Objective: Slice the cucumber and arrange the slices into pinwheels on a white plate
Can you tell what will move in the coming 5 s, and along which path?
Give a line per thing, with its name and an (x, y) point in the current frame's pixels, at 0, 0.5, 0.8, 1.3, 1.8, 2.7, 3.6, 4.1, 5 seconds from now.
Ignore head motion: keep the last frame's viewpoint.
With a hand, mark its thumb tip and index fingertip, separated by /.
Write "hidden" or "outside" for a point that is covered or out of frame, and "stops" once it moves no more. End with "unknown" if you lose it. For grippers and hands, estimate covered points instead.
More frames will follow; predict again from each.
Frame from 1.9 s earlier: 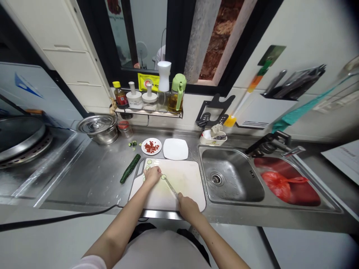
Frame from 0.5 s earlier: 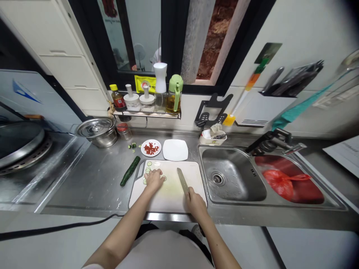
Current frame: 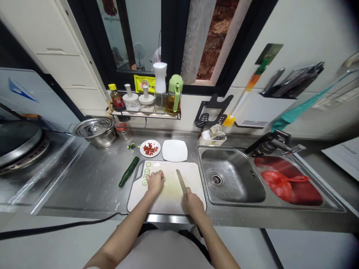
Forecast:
kitchen knife with black handle: (183, 185) (183, 185) (182, 185) (182, 185) (181, 184) (181, 184) (182, 185) (182, 185) (174, 196)
thin cucumber slice: (164, 179) (148, 186) (144, 186) stops
thin cucumber slice: (148, 164) (148, 164) (148, 164) (148, 164) (148, 164) (148, 163) (161, 179) (163, 182) (163, 182)
left hand: (163, 178)/(163, 178) (148, 186)/(148, 185) (144, 186)/(143, 186) (142, 184)/(142, 184) (148, 169)/(146, 163) (148, 164)/(147, 163) (159, 179)/(160, 176) stops
right hand: (187, 194)/(186, 193) (187, 194)/(186, 194) (187, 194)/(186, 194) (186, 193)/(186, 193) (186, 193)/(185, 193) (187, 194)/(185, 193) (187, 194)/(185, 193) (186, 194)/(186, 193) (181, 204)/(180, 204)

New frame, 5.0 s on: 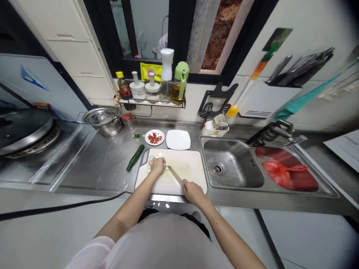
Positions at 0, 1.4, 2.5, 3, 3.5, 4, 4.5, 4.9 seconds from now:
kitchen knife with black handle: (178, 179) (177, 177) (178, 178) (177, 175) (181, 179) (191, 183) (202, 175) (201, 172)
thin cucumber slice: (167, 168) (167, 168) (167, 168) (167, 168) (167, 168) (167, 168) (170, 168) (153, 171)
left hand: (165, 165)/(165, 164) (165, 165)/(165, 164) (165, 165)/(165, 164) (165, 165)/(165, 164) (165, 165)/(165, 164) (165, 164)/(167, 165) (168, 168)/(170, 168) (151, 172)/(153, 171)
right hand: (185, 185)/(184, 186) (185, 187)/(182, 184) (188, 191)/(185, 188) (185, 187)/(182, 184) (190, 192)/(186, 188) (194, 187)/(191, 186) (201, 174)/(199, 175) (202, 173)/(204, 170)

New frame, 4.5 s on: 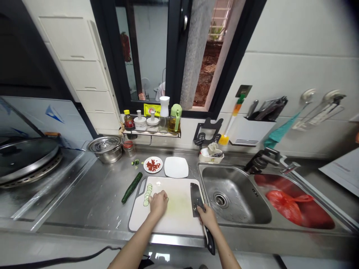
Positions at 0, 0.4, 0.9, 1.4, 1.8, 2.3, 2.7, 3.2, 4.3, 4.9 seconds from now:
kitchen knife with black handle: (198, 205) (197, 202) (196, 199) stops
square white plate: (176, 167) (176, 167) (176, 167) (176, 167) (176, 167) (176, 166) (176, 174) (173, 196) (171, 197) (170, 195)
thin cucumber slice: (167, 199) (149, 203) (147, 198) hidden hidden hidden hidden (146, 205) stops
left hand: (165, 199)/(166, 199) (147, 204)/(149, 202) (147, 196)/(150, 194) (162, 189)/(162, 186) (166, 174)/(164, 172) (166, 175)/(166, 173) (164, 186)/(164, 181) (158, 210)/(157, 204) (155, 210)/(155, 204) (149, 209)/(148, 205)
right hand: (199, 205)/(198, 207) (201, 204)/(203, 201) (199, 198)/(202, 196) (190, 173)/(190, 171) (189, 173)/(188, 170) (189, 171)/(188, 169) (192, 178)/(191, 176) (188, 203)/(189, 201) stops

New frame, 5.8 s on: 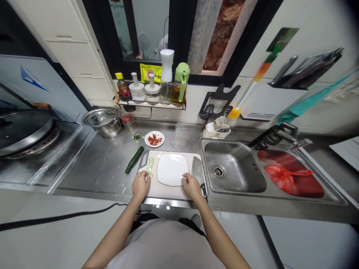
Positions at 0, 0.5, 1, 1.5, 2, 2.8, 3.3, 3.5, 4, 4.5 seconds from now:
thin cucumber slice: (150, 176) (164, 174) (169, 174) (171, 171) (171, 170) (171, 169) (172, 169) (172, 169) (172, 165) (172, 161)
left hand: (147, 177)/(148, 176) (164, 174)/(161, 173) (168, 172)/(165, 171) (169, 167)/(170, 174) (170, 171)/(169, 173) (172, 170)/(170, 171) (173, 169)/(170, 169) (173, 168)/(170, 169) (173, 165)/(171, 165) (170, 162)/(170, 162)
right hand: (185, 178)/(183, 177) (175, 175)/(173, 175) (173, 172)/(171, 174) (174, 172)/(170, 171) (174, 172)/(170, 171) (174, 171)/(173, 174) (174, 170)/(173, 172) (175, 170)/(174, 171) (175, 165)/(174, 167) (175, 162)/(175, 163)

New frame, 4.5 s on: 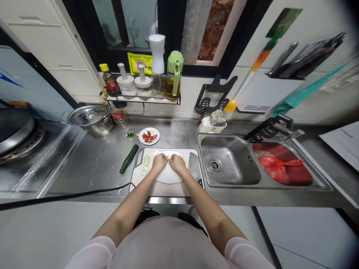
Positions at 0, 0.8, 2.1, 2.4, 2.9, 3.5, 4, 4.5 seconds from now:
left hand: (166, 159)/(166, 160) (166, 159)/(166, 158) (167, 156)/(167, 155) (167, 156)/(168, 154) (167, 155)/(168, 154) (167, 155)/(167, 154) (164, 160)/(163, 159) (143, 176)/(142, 175)
right hand: (172, 159)/(171, 160) (170, 164)/(169, 161) (171, 163)/(170, 157) (171, 162)/(169, 157) (171, 161)/(170, 157) (171, 162)/(170, 157) (176, 164)/(177, 159) (185, 178)/(183, 175)

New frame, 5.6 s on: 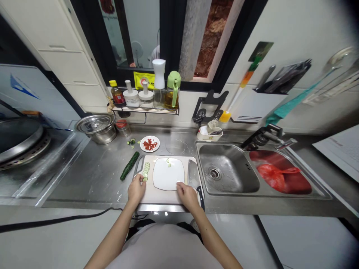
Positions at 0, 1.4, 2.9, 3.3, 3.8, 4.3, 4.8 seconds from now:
thin cucumber slice: (144, 179) (165, 171) (167, 174) (168, 176) (170, 177) (169, 176) (170, 168)
left hand: (143, 181)/(143, 179) (163, 171)/(162, 169) (163, 175)/(166, 173) (165, 177)/(166, 175) (169, 175)/(169, 173) (170, 175)/(168, 169) (170, 167)/(167, 165)
right hand: (180, 186)/(176, 184) (166, 169)/(167, 172) (168, 172)/(168, 174) (169, 174)/(169, 175) (171, 176)/(171, 178) (171, 175)/(171, 177) (172, 166)/(173, 166)

